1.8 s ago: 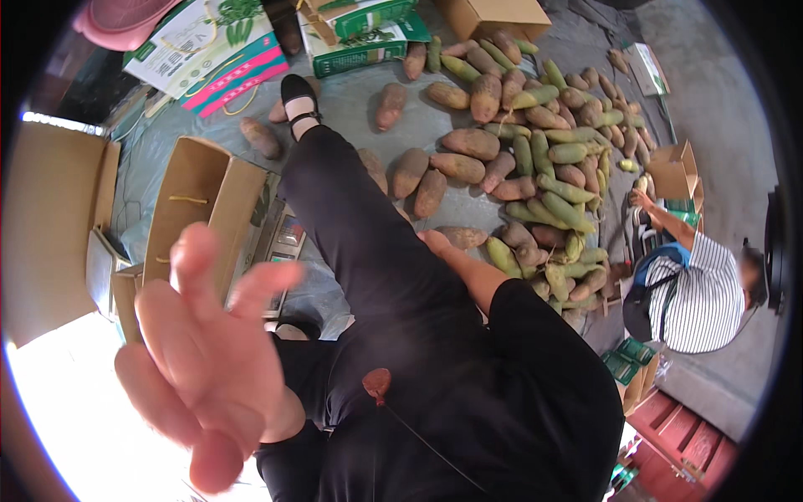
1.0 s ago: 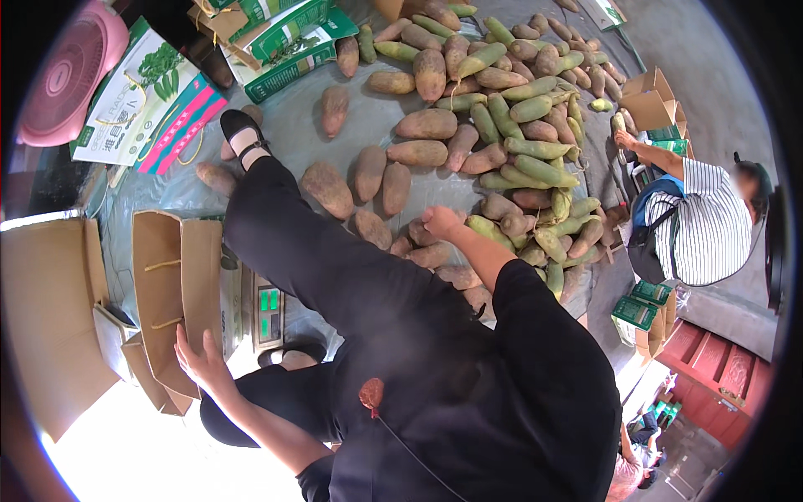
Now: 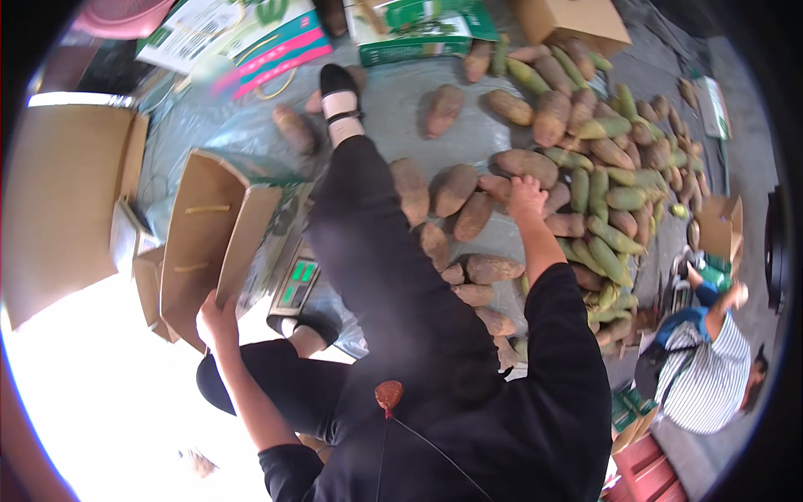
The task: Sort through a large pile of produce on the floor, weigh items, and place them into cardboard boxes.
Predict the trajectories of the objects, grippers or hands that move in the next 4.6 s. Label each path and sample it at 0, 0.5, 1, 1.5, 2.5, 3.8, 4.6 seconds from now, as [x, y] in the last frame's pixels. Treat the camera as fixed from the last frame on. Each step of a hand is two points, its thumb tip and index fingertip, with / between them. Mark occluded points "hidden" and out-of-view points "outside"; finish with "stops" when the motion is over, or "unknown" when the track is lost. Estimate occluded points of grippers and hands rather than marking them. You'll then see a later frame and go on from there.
brown radish: [501, 190] [500, 192] [515, 142] [178, 247] hidden hidden hidden
long green radish: [606, 260] [606, 260] [606, 260] [606, 260] [606, 260] [605, 262] [600, 192]
left hand: [231, 298]/[222, 292] [232, 303]/[225, 292] [237, 312]/[230, 302] [242, 310]/[237, 301] [237, 312]/[233, 302] [224, 315]/[221, 299] [238, 316]/[232, 305]
right hand: [518, 195]/[518, 183] [505, 214]/[518, 193] [508, 176]/[525, 147] [218, 257]/[193, 222] [193, 219]/[172, 189] [609, 254]/[600, 260] [597, 195]/[606, 188]

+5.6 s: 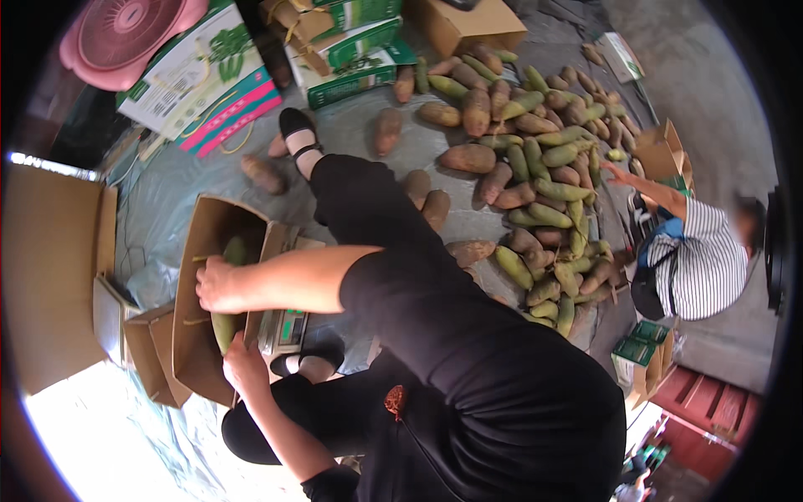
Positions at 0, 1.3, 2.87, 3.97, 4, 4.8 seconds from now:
tapered green radish: hidden [574, 189] [355, 87] hidden hidden hidden
left hand: [252, 345]/[245, 335] [234, 345]/[227, 334] [256, 339]/[251, 331] [242, 341]/[233, 332] [240, 343]/[232, 333] [235, 342]/[226, 331]
right hand: [219, 300]/[217, 295] [538, 195]/[539, 186] [465, 59]/[458, 24] [452, 159]/[453, 141] [469, 164]/[470, 150] [527, 257]/[526, 251]

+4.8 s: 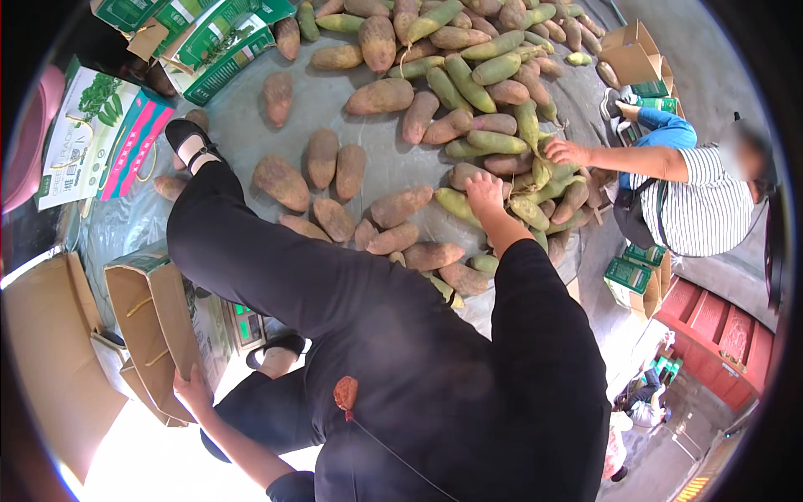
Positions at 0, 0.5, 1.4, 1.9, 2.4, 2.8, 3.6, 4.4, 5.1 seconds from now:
plump brown radish: [492, 192] [484, 182] [125, 233] hidden hidden hidden hidden [178, 335] hidden
green radish: [498, 142] [498, 142] [498, 142] [498, 142] [498, 142] [498, 142] [492, 149] [351, 70] [142, 366]
left hand: [192, 368]/[184, 359] [197, 375]/[187, 365] [207, 362]/[197, 357] [199, 363]/[192, 358] [194, 369]/[184, 362] [193, 366]/[185, 358] [195, 374]/[185, 363] [206, 365]/[200, 362] [207, 358]/[199, 353]
right hand: [475, 193]/[472, 186] [476, 186]/[479, 172] [113, 290]/[83, 246] [141, 371]/[122, 350] [370, 55]/[382, 34] [457, 158]/[461, 153] [482, 145]/[481, 143] [367, 68]/[369, 35] [139, 348]/[121, 314]

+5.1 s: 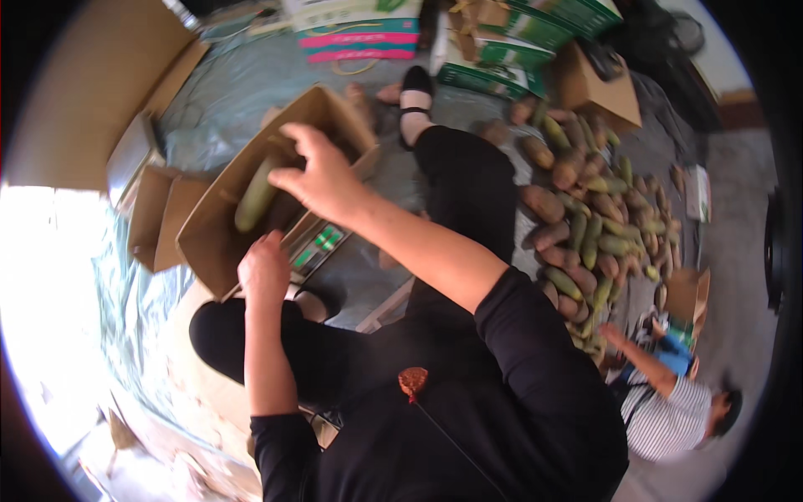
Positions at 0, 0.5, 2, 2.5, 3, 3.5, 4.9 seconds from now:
green radish: [258, 192] [287, 197] hidden hidden hidden hidden hidden
left hand: [282, 252]/[279, 241] [298, 237]/[299, 236] [547, 495]/[518, 472] [249, 360]/[281, 366] [201, 290]/[247, 315] [189, 292]/[235, 303] [208, 249]/[229, 242]
right hand: [275, 176]/[289, 131] [537, 188]/[542, 175] [473, 287]/[475, 285] [469, 288]/[471, 283] [473, 291]/[475, 286] [555, 326]/[568, 326] [572, 328]/[572, 328]

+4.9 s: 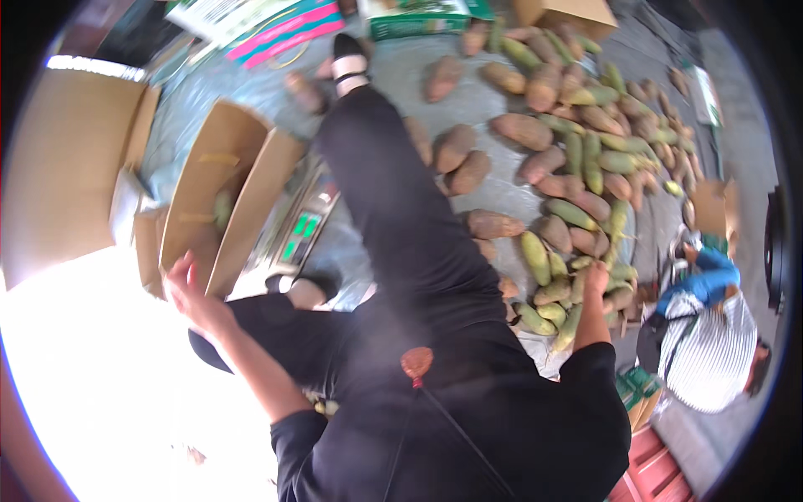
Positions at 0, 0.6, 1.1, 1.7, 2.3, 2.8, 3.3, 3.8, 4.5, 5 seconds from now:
pale green radish: [595, 274] [568, 177] [166, 142] hidden hidden hidden hidden hidden hidden hidden
short green radish: hidden hidden hidden hidden hidden [566, 287] hidden hidden [560, 275] [556, 270]
left hand: [171, 272]/[191, 261] [231, 256]/[224, 245] [229, 257]/[223, 246] [225, 256]/[219, 244] [217, 256]/[209, 247] [216, 257]/[207, 249] [226, 254]/[218, 246] [222, 253]/[214, 245] [199, 267]/[196, 258] [207, 266]/[205, 258]
right hand: [594, 262]/[594, 262] [605, 170]/[600, 161] outside/[249, 13] [252, 148]/[241, 126] [534, 228]/[534, 227] [529, 242]/[533, 231] [524, 248]/[530, 237] [525, 255]/[528, 243] [542, 254]/[542, 247] [550, 254]/[547, 251]

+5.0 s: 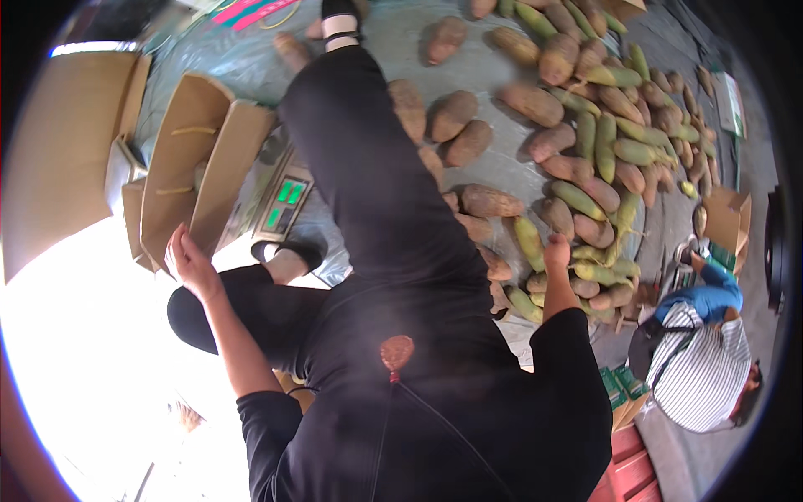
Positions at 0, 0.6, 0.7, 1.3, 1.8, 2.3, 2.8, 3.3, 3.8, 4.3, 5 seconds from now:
short green radish: [556, 260] [553, 190] [538, 146] [72, 282] hidden hidden hidden hidden hidden hidden hidden
left hand: [184, 236]/[182, 228] [188, 232]/[189, 225] [189, 230]/[190, 223] [183, 232]/[187, 222] [180, 229]/[184, 221] [182, 232]/[185, 224] [177, 227]/[177, 217] [196, 176]/[191, 167] [183, 189]/[173, 179] [184, 186]/[178, 175] [205, 191]/[194, 172]
right hand: [552, 242]/[549, 238] [589, 177]/[593, 172] [589, 143]/[591, 142] [92, 126]/[90, 119] [528, 107]/[526, 99] [499, 220]/[497, 216] [500, 175]/[496, 167] [501, 182]/[497, 173] [484, 123]/[484, 116] [461, 64]/[460, 53] [217, 60]/[216, 52]

